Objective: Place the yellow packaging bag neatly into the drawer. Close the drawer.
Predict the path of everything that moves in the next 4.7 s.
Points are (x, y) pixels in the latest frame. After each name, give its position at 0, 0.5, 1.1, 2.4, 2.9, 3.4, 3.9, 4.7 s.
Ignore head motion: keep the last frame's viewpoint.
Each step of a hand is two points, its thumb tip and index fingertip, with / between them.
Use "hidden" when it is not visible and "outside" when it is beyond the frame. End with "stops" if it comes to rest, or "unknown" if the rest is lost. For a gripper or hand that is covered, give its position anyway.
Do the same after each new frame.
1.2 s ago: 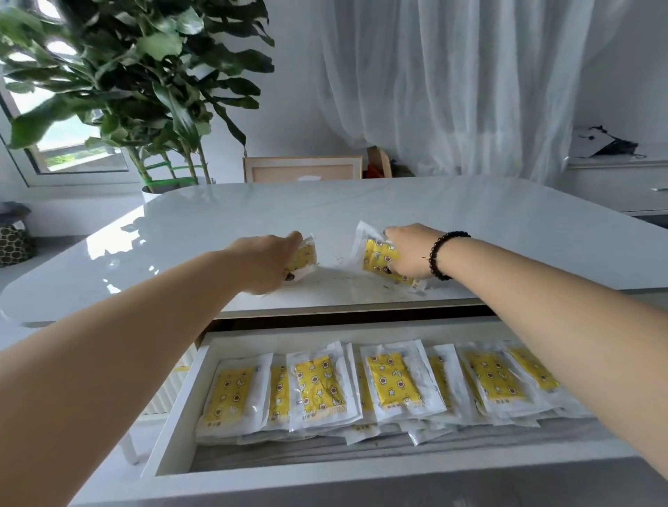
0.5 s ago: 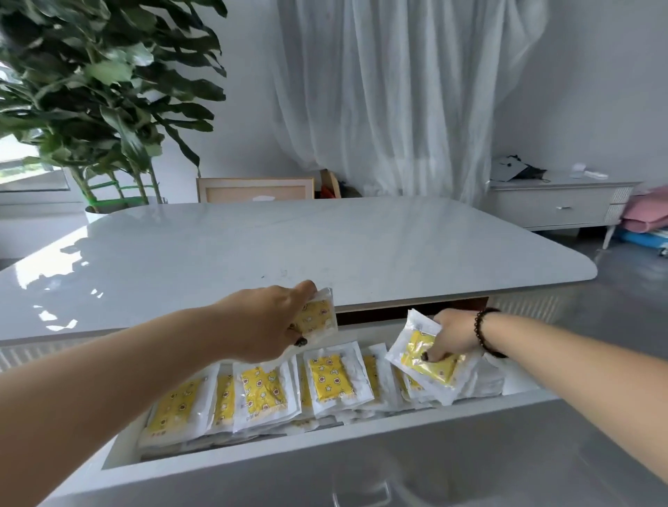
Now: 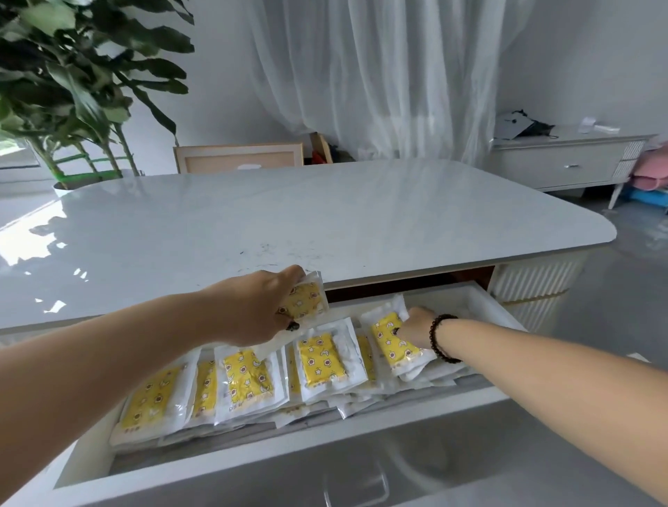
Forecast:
yellow packet in clear-white wrapper: (303, 300) (287, 274) (285, 269) (452, 327) (447, 332) (454, 370) hidden hidden
yellow packet in clear-white wrapper: (395, 338) (400, 354) (400, 354) (400, 354) (400, 354) (400, 354) hidden hidden
white drawer with metal handle: (329, 418) (329, 418) (329, 418) (329, 418) (329, 418) (329, 418) (328, 422) (327, 355)
left hand: (294, 317)/(302, 287) (291, 268)/(296, 275) (254, 236)/(251, 246) (422, 376)/(425, 326) (421, 371)/(408, 323) (300, 368)/(296, 334) (216, 496)/(242, 431) (217, 330)/(202, 292)
right hand: (397, 329)/(405, 331) (359, 287)/(365, 309) (335, 271)/(333, 232) (450, 317)/(459, 315) (444, 315)/(468, 322) (376, 333)/(382, 326) (331, 445)/(323, 418) (329, 312)/(336, 280)

